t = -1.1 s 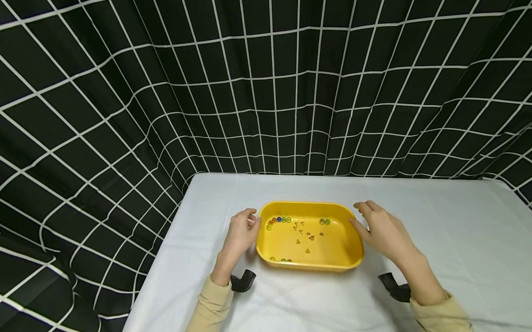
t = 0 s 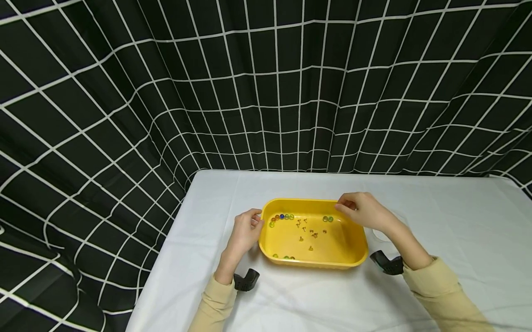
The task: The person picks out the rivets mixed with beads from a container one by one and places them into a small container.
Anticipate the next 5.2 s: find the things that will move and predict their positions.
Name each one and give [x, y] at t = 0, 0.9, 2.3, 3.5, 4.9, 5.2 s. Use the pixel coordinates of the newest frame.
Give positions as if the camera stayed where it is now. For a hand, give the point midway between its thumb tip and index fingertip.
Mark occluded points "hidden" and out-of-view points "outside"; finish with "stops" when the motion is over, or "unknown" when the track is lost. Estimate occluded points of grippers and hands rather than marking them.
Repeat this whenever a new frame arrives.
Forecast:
right hand: [342, 209] [329, 214] [327, 224] [330, 231] stops

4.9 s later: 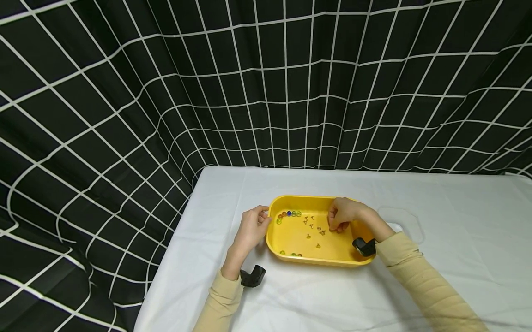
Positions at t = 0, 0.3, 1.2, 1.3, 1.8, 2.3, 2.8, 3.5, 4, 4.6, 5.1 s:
right hand: [337, 228] [338, 226] [347, 220] [348, 220] [353, 216] [361, 215] [370, 215] [379, 216] [387, 218] [394, 220] [398, 222]

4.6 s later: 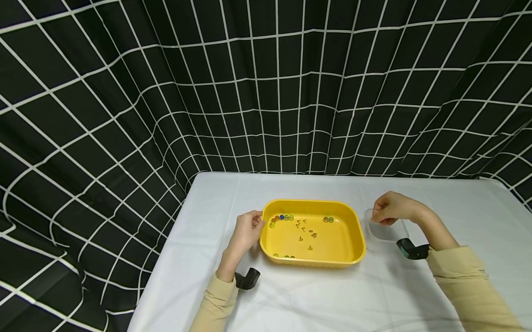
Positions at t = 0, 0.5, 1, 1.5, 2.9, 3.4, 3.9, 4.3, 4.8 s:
right hand: [380, 220] [384, 222] [384, 223] [385, 223] [372, 218] [363, 217] [355, 217] [349, 218] [342, 220]

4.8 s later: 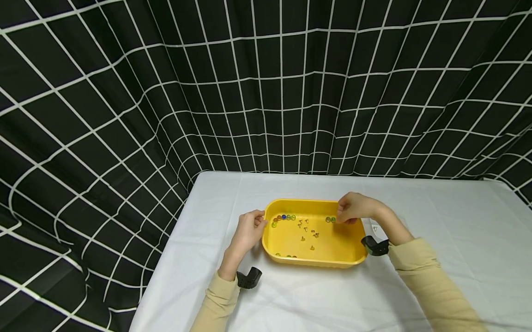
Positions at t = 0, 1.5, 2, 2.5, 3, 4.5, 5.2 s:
right hand: [344, 220] [327, 230] stops

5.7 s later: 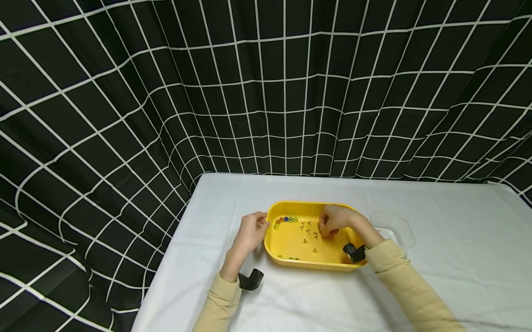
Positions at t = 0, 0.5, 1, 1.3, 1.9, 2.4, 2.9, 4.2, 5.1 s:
right hand: [330, 234] [335, 230] [339, 229] [342, 228] [347, 227] [349, 226] [354, 224] [371, 224] [388, 226]

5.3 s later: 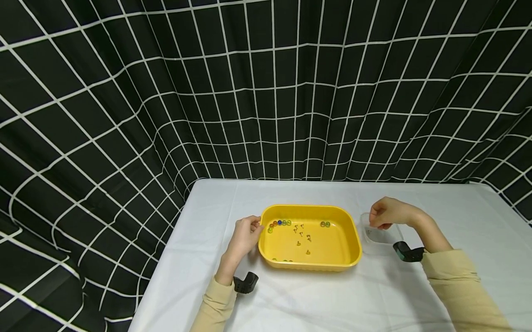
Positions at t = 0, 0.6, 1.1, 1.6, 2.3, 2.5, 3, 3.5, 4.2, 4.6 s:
right hand: [377, 225] [380, 227] [380, 227] [378, 226] [366, 221] [361, 220] [349, 220] [341, 222] [327, 225] [324, 226]

